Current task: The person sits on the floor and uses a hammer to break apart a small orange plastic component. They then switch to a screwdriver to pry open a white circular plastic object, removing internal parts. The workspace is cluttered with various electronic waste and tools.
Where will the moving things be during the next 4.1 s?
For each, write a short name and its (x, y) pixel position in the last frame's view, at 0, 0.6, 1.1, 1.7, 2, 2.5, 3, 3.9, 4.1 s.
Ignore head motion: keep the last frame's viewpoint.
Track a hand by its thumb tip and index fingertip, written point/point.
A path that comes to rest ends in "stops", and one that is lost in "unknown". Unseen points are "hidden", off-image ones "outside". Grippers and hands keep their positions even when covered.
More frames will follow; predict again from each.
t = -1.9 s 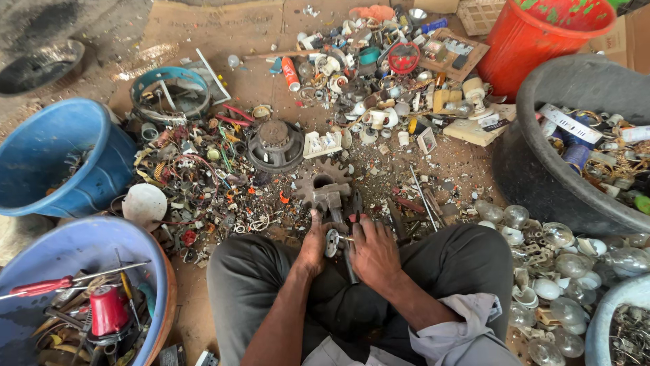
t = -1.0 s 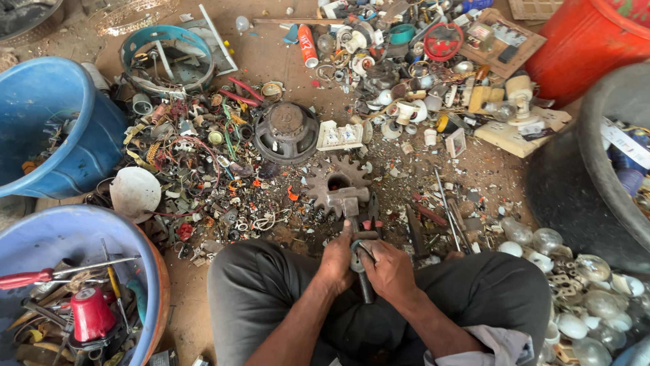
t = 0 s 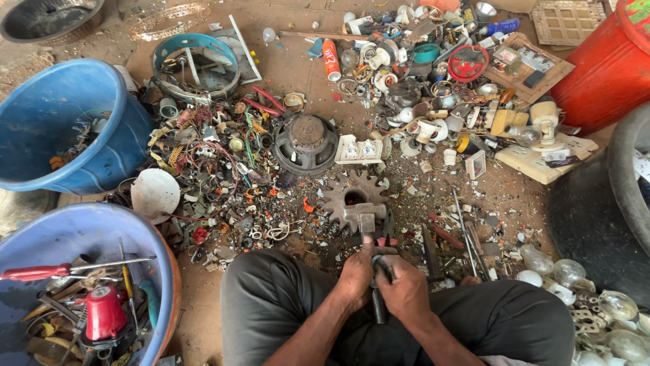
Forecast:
white round plastic socket with blue rim: (378, 265) (375, 267) (374, 267) (373, 260) (372, 261) (357, 253) (357, 252) stops
small screwdriver: (385, 267) (389, 266) (389, 266) (399, 253) (401, 250) (388, 263) (408, 220) (377, 268) (374, 266)
left hand: (366, 238)/(395, 252) (364, 237)/(392, 249) (359, 234)/(390, 247) (363, 245)/(381, 239) (362, 236)/(379, 240) (349, 235)/(361, 233) (352, 230)/(363, 234) (346, 226)/(352, 226) (348, 227)/(354, 227)
right hand: (377, 269)/(379, 261) (377, 268)/(379, 261) (377, 267)/(379, 258) (385, 257)/(390, 251) (386, 257)/(397, 246) (392, 271)/(382, 253) (402, 232)/(405, 210) (376, 275)/(375, 258) (372, 273)/(372, 257)

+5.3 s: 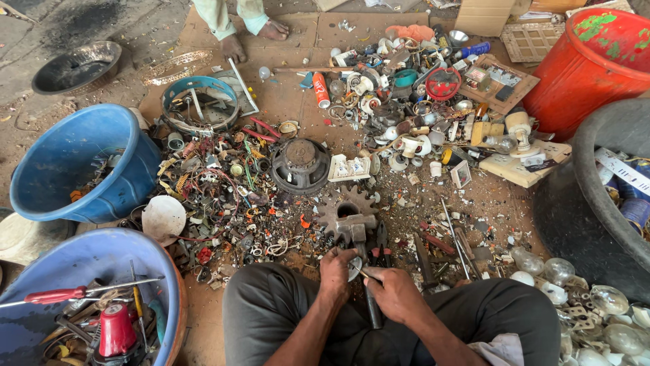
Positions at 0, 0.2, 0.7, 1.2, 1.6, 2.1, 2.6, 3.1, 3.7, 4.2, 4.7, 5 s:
white round plastic socket with blue rim: (353, 268) (355, 271) (355, 268) (352, 268) (352, 268) (352, 268) (353, 268) (352, 267) (353, 267) (355, 269) (360, 269) (367, 269)
small screwdriver: (369, 278) (366, 279) (366, 273) (367, 273) (368, 274) (369, 275) (369, 273) (368, 272) (367, 269) (373, 269) (365, 267) (375, 258)
left hand: (354, 251)/(350, 254) (355, 254)/(349, 259) (354, 253)/(349, 260) (353, 251)/(349, 256) (352, 250)/(348, 257) (351, 250)/(347, 257) (352, 252)/(347, 260) (351, 249)/(347, 257) (352, 250)/(348, 257) (349, 248)/(355, 249) (354, 250)/(359, 252) (361, 255)/(365, 254)
right hand: (367, 282)/(366, 270) (365, 284)/(363, 271) (369, 278)/(380, 280) (368, 278)/(379, 275) (368, 281)/(379, 271) (370, 280)/(378, 266) (370, 280)/(380, 268) (370, 279)/(378, 273) (375, 276)/(376, 263) (367, 266)/(369, 257) (361, 267)/(366, 256) (370, 262)/(376, 256)

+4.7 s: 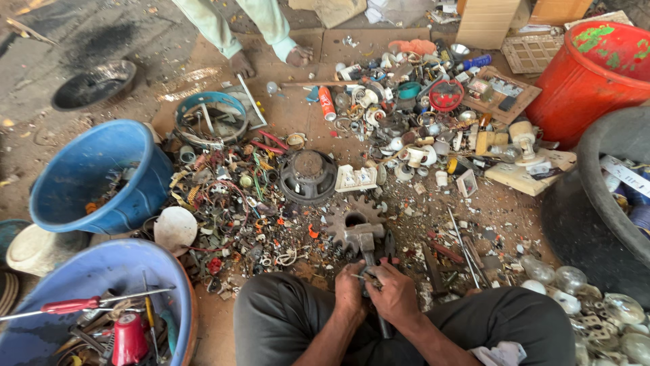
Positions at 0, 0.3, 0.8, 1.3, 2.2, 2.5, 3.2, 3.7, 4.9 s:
small screwdriver: (371, 280) (381, 271) (383, 269) stops
right hand: (367, 279)/(372, 269) (376, 275)/(382, 268) stops

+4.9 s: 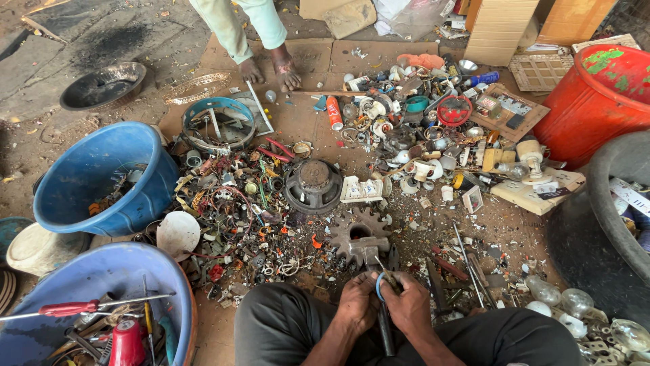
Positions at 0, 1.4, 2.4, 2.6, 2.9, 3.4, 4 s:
white round plastic socket with blue rim: (381, 287) (382, 292) (351, 284) (345, 289) (345, 283) (366, 284) (370, 290)
small screwdriver: (389, 277) (391, 274) (413, 280) (413, 285) (417, 279) (429, 281) (411, 288)
left hand: (374, 271)/(380, 273) (368, 269)/(380, 274) (336, 266)/(345, 262) (333, 269)/(343, 266) (339, 278)/(343, 270) (355, 277)/(359, 272) (364, 282)/(371, 277)
right hand: (382, 282)/(388, 276) (385, 283)/(383, 279) (403, 289)/(402, 294) (400, 295)/(402, 293) (407, 293)/(404, 290) (407, 295)/(406, 292) (404, 306)/(399, 297)

